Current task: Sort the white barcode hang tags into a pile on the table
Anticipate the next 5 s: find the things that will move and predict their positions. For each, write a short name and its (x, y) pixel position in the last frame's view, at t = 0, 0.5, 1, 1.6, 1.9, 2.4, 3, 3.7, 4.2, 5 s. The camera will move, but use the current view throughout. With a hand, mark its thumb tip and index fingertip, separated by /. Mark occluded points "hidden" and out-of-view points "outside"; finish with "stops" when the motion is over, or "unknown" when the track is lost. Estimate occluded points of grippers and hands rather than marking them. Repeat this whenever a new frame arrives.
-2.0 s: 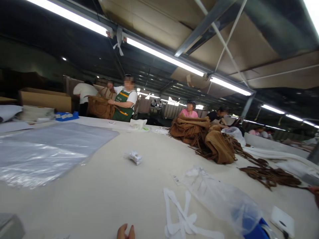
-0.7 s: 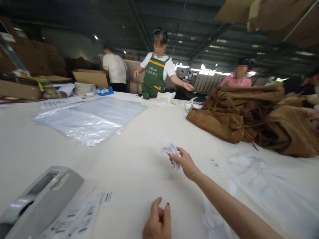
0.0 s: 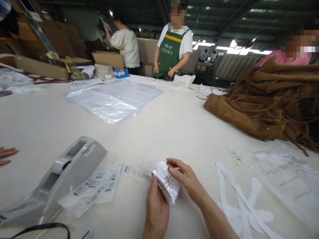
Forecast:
bundle of white hang tags: (167, 182) (175, 188) (178, 189) (173, 189) (176, 189) (178, 183) (182, 183) (184, 186) (198, 168) (186, 159)
banded stack of barcode labels: hidden (164, 180) (170, 182) (164, 179) (166, 180) (169, 178) (172, 182) (174, 188) (180, 191) (174, 181)
left hand: (155, 173)/(163, 166) (170, 177)/(173, 170) (173, 181)/(178, 172) (165, 177)/(170, 174) (166, 179)/(170, 176) (171, 176)/(177, 176) (189, 205)/(182, 180) (187, 212)/(188, 193) (190, 213)/(186, 192) (184, 198)/(181, 180)
right hand: (169, 171)/(166, 162) (178, 186)/(173, 174) (187, 195)/(179, 179) (175, 185)/(175, 179) (178, 181)/(176, 174) (180, 175)/(178, 170) (183, 175)/(182, 169) (186, 176)/(186, 171) (201, 162)/(199, 157) (192, 159)/(194, 161)

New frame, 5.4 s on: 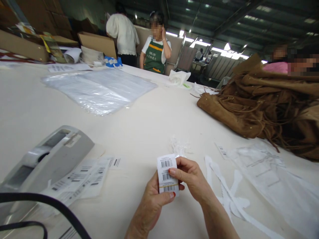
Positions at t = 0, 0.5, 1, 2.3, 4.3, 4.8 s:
bundle of white hang tags: (178, 152) (178, 152) (178, 152) (178, 152) (178, 152) (177, 161)
right hand: (169, 169)/(170, 172) (170, 179)/(169, 172) (169, 180)/(168, 171) (168, 178)/(168, 171) outside outside

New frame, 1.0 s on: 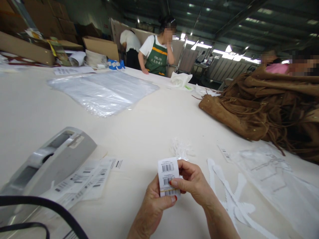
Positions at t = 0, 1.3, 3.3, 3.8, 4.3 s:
bundle of white hang tags: (181, 154) (181, 154) (181, 154) (179, 164) (192, 200)
right hand: (171, 183)/(170, 174) (170, 180)/(170, 173) outside outside outside

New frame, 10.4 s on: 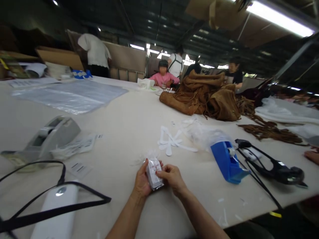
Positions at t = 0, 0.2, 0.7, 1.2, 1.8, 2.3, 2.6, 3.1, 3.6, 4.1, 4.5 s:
white hang tag in clear sleeve: hidden (157, 171) (180, 171) (181, 169) (181, 169) hidden hidden hidden hidden hidden hidden
white hang tag in clear sleeve: hidden hidden hidden (161, 169) (172, 168) hidden hidden hidden hidden hidden hidden
white hang tag in clear sleeve: hidden hidden hidden hidden (157, 171) (166, 170) (172, 170) (173, 171) hidden hidden hidden
white hang tag in clear sleeve: hidden hidden hidden hidden hidden hidden hidden hidden (157, 176) (180, 169) (180, 167)
right hand: (156, 174)/(163, 175) (161, 170)/(164, 174) (182, 170)/(186, 168) (160, 172)/(161, 176) (165, 175)/(169, 174) (169, 169)/(169, 173) (175, 170)/(178, 170) (173, 168)/(174, 169) (156, 179)/(162, 181) (179, 167)/(183, 166) (158, 178)/(162, 181)

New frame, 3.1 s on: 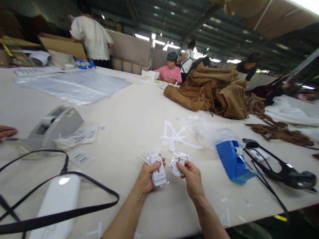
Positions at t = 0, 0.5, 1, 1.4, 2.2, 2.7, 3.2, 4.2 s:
white hang tag in clear sleeve: hidden (162, 171) (186, 165) (186, 163) (186, 163) hidden hidden hidden
white hang tag in clear sleeve: hidden hidden hidden (161, 173) (164, 180) (169, 175) (172, 175) (200, 170)
left hand: (163, 163)/(161, 157) (166, 166)/(165, 162) (164, 165)/(164, 161) (165, 166)/(164, 162) (163, 165)/(162, 160) stops
right hand: (178, 163)/(178, 164) (160, 173)/(166, 175) (184, 163)/(188, 162) (162, 173)/(166, 175) (163, 172)/(168, 174) (172, 169)/(175, 172) (177, 171)/(179, 170) (204, 166)/(204, 164)

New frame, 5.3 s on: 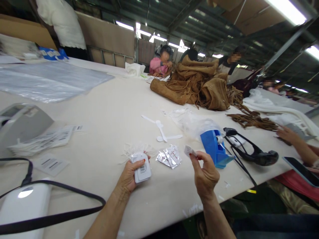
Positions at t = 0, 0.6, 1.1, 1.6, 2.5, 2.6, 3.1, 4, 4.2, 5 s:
white hang tag in clear sleeve: (190, 152) (177, 155) (177, 155) hidden hidden hidden hidden hidden hidden hidden
white hang tag in clear sleeve: hidden (144, 171) (149, 173) (170, 158) (173, 161) (173, 161) (174, 158) stops
right hand: (193, 157)/(194, 155) (152, 170)/(156, 170) (154, 168)/(156, 172) (173, 157)/(176, 158) (177, 162)/(177, 162) (176, 164)/(179, 161) (175, 161)/(181, 157) (179, 155)/(182, 155) (179, 157)/(182, 155) (142, 177)/(152, 170)

